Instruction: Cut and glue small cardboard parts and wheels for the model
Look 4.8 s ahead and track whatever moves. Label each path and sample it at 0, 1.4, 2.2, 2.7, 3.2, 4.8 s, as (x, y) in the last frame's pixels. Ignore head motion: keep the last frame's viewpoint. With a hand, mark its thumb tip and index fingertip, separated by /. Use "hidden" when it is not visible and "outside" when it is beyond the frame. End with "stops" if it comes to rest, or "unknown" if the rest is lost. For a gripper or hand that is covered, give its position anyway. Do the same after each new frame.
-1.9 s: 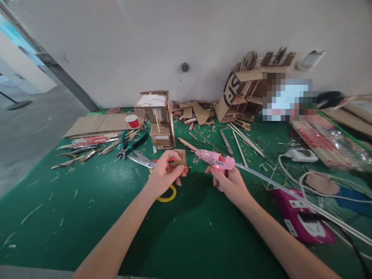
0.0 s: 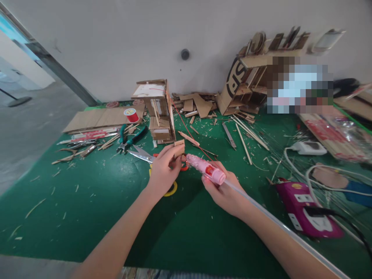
small cardboard piece with holes: (179, 146) (179, 146) (177, 147) (178, 146) (178, 147) (171, 144)
left hand: (180, 158)/(185, 147) (180, 157)/(185, 146) (180, 157)/(183, 147) (180, 158)/(184, 147) (180, 159)/(185, 148) (173, 150)/(172, 140)
right hand: (204, 177)/(203, 170) (203, 179)/(200, 171) (202, 177)/(201, 171) (202, 175)/(202, 180) (202, 177)/(201, 173) unknown

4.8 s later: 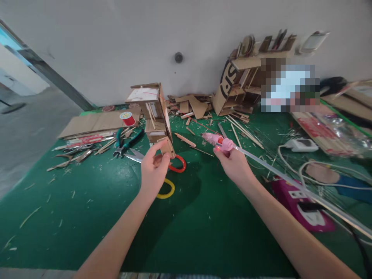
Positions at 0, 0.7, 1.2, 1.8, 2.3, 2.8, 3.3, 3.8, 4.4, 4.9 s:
pink hot glue gun: hidden (217, 136) (218, 136) (218, 136) (218, 136) (215, 132) (206, 158) (203, 160) stops
small cardboard piece with holes: (167, 146) (169, 148) (172, 151) (182, 156) (178, 158) (175, 156) stops
left hand: (169, 153)/(167, 142) (174, 155)/(166, 143) (178, 156)/(169, 144) (187, 164)/(178, 150) (180, 156)/(173, 151) (176, 155)/(172, 146) (175, 155)/(173, 152) (176, 156)/(174, 153) stops

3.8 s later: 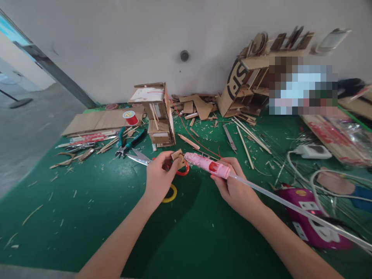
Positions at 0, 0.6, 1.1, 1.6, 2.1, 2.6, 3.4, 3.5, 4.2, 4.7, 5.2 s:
pink hot glue gun: (209, 166) (208, 167) (208, 167) (208, 164) (209, 165) (220, 149) (215, 136) stops
small cardboard piece with holes: (177, 157) (178, 157) (179, 158) (179, 159) (180, 159) (178, 158) (184, 163) (185, 164) (192, 166) (195, 165) (196, 162)
left hand: (180, 159)/(178, 156) (179, 160)/(178, 156) (179, 160)/(179, 158) (180, 160)/(179, 158) (180, 160)/(179, 158) (177, 155)/(175, 154) (181, 156)/(181, 154) (181, 157)/(181, 156) (186, 159)/(185, 158) (191, 164)/(191, 163) (180, 160)/(177, 149)
right hand: (214, 174)/(212, 168) (214, 175)/(212, 168) (213, 175)/(211, 169) (211, 173)/(211, 171) (211, 172)/(210, 170) (222, 159)/(221, 160) (217, 143)/(216, 137) (217, 146)/(219, 137) (201, 171)/(197, 159) (203, 169)/(198, 167) (205, 166)/(201, 160)

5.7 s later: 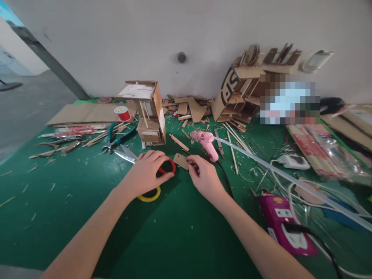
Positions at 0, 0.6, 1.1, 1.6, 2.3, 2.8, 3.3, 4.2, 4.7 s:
small cardboard piece with holes: (181, 161) (181, 173) (180, 180) stops
pale pink pen: (179, 143) (179, 143) (179, 143) (186, 151) (204, 175) (194, 173) (191, 176) (202, 180) (191, 179)
left hand: (172, 173)/(169, 161) (170, 176)/(174, 159) (170, 188)/(168, 173) (179, 188)/(181, 172) (175, 194)/(177, 181) stops

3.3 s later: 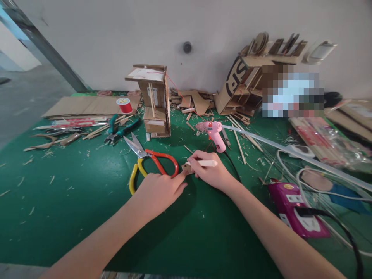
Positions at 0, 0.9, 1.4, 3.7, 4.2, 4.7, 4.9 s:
small cardboard piece with holes: (188, 168) (188, 168) (188, 168) (180, 161) (156, 141) (159, 117) (169, 127)
scissors with red and yellow handles: (144, 157) (144, 157) (144, 157) hidden (198, 168) (210, 168) (207, 166)
pale pink pen: (202, 164) (215, 165) (204, 165) (213, 154) stops
left hand: (182, 184)/(187, 172) (184, 184)/(185, 172) (184, 184)/(186, 171) (170, 176)/(162, 146) (150, 149)/(148, 147) (162, 127)/(160, 126) (169, 135)/(166, 135)
right hand: (191, 160)/(193, 167) (200, 160)/(199, 169) (193, 162)/(195, 170) unknown

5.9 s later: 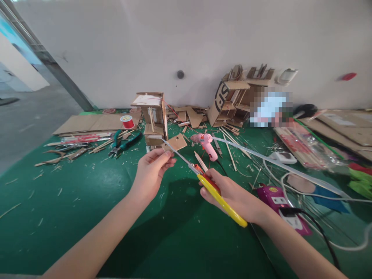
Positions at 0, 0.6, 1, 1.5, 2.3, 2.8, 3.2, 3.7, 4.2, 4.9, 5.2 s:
small cardboard piece with holes: (174, 144) (175, 144) (174, 144) (169, 160) (168, 163) (160, 170) (156, 168) (160, 150) (158, 156) (162, 157) (169, 164)
scissors with red and yellow handles: (198, 174) (199, 174) (197, 174) (193, 188) (192, 190) (190, 194) (194, 195) stops
small cardboard square: hidden hidden hidden hidden hidden (179, 135) (179, 135) (179, 135) (177, 139) (179, 155) (178, 165)
left hand: (173, 153)/(171, 154) (174, 153)/(171, 154) (172, 154)/(171, 156) (166, 168)/(166, 169) (164, 172)/(165, 172) (163, 175)/(164, 174) (161, 170)/(158, 164) (165, 157)/(160, 147) (161, 160)/(159, 151) (164, 161)/(164, 154) (170, 167)/(171, 166)
right hand: (198, 188)/(206, 189) (198, 188)/(205, 188) (196, 190)/(204, 188) (192, 203)/(205, 206) (192, 208)/(209, 217) (187, 208)/(210, 224) (196, 208)/(215, 214) (184, 162)/(182, 159) (176, 148)/(178, 144) (183, 147)/(179, 147) (180, 157)/(178, 159)

